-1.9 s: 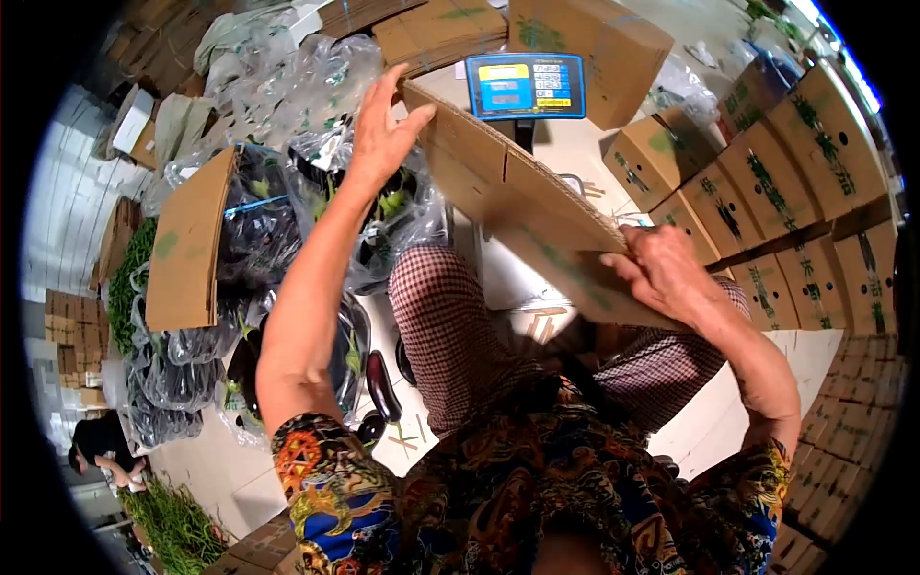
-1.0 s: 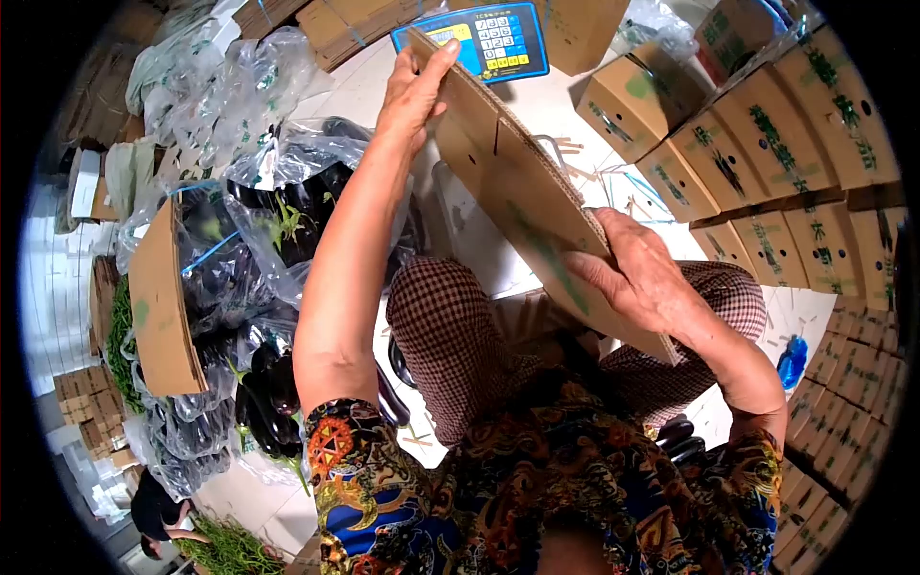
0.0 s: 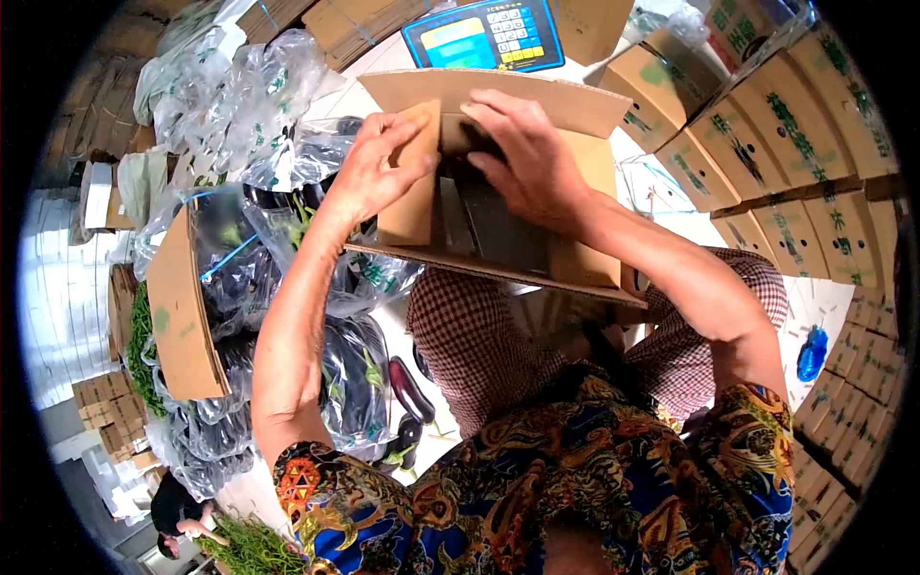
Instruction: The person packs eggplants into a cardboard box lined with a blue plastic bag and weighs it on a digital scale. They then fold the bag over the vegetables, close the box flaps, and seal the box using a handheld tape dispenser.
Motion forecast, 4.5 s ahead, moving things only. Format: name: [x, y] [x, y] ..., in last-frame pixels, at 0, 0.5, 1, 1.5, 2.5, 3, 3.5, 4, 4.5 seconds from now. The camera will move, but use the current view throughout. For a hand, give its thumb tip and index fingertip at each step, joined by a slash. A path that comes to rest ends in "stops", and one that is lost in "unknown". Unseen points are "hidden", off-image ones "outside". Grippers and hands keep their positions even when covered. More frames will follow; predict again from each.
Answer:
brown cardboard box: [496, 187] [492, 171] [508, 178] [503, 184] [524, 178] [518, 186] [511, 176] [520, 182] [538, 181]
yellow handheld tape dispenser: hidden hidden hidden hidden hidden hidden [663, 318] [693, 297] [675, 134]
left hand: [430, 160]/[420, 125] [342, 198]/[358, 164] [395, 143]/[399, 146] [399, 106]/[408, 99] [433, 115]/[437, 111] [416, 112]/[410, 120] [426, 104]/[414, 116] [422, 109]/[415, 116] [436, 109]/[433, 118]
right hand: [484, 157]/[475, 115] [484, 182]/[444, 155] [520, 125]/[539, 83] [528, 204]/[517, 139] [540, 200]/[527, 146] [673, 150]/[665, 125] [654, 336]/[674, 335] [710, 299]/[701, 301] [725, 108]/[703, 131]

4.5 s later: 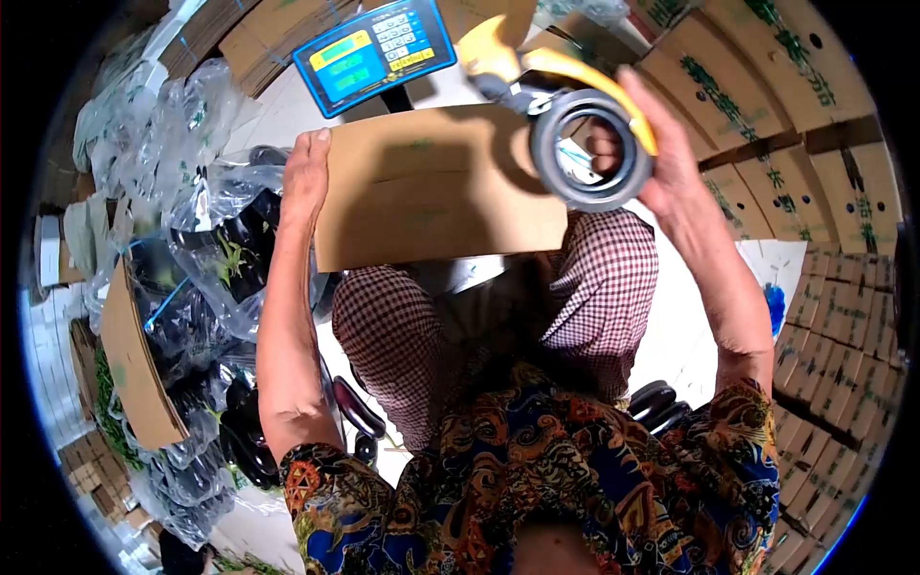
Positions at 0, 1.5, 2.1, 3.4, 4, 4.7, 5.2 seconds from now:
brown cardboard box: [438, 187] [436, 189] [425, 200] [400, 215] [400, 215] [405, 211] [381, 219]
yellow handheld tape dispenser: [568, 115] [413, 114] [387, 134] [340, 164] [367, 168] [356, 176] [358, 177]
left hand: [324, 131]/[326, 139] [306, 138]/[334, 128] [304, 135]/[331, 123] [277, 182]/[288, 206] [267, 216]/[273, 224] [360, 211]/[365, 215] [341, 173]/[341, 158]
right hand: [627, 76]/[602, 106] [409, 159]/[438, 82] [390, 179]/[415, 103] [362, 216]/[364, 128] [387, 209]/[385, 124] [377, 204]/[364, 135] [375, 205]/[360, 138]

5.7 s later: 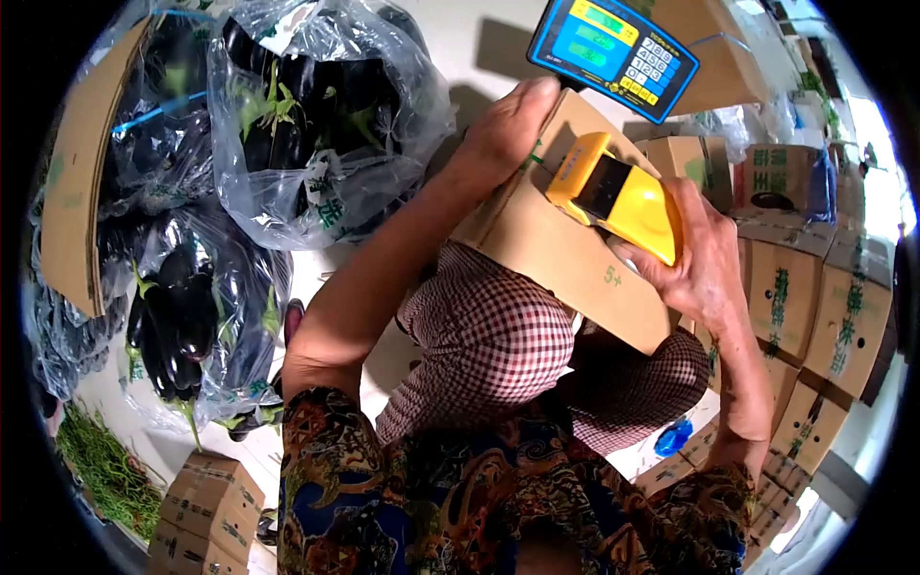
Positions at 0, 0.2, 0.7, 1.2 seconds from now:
brown cardboard box: [561, 227] [590, 243] [655, 264] [671, 268]
yellow handheld tape dispenser: [615, 198] [619, 198] [715, 312] [687, 303]
left hand: [549, 91]/[554, 92] [588, 110]/[577, 77] [581, 109]/[564, 74] [594, 108]/[557, 71]
right hand: [625, 245]/[657, 182] [634, 246]/[671, 192] [710, 342]/[732, 315] [680, 329]/[698, 303]

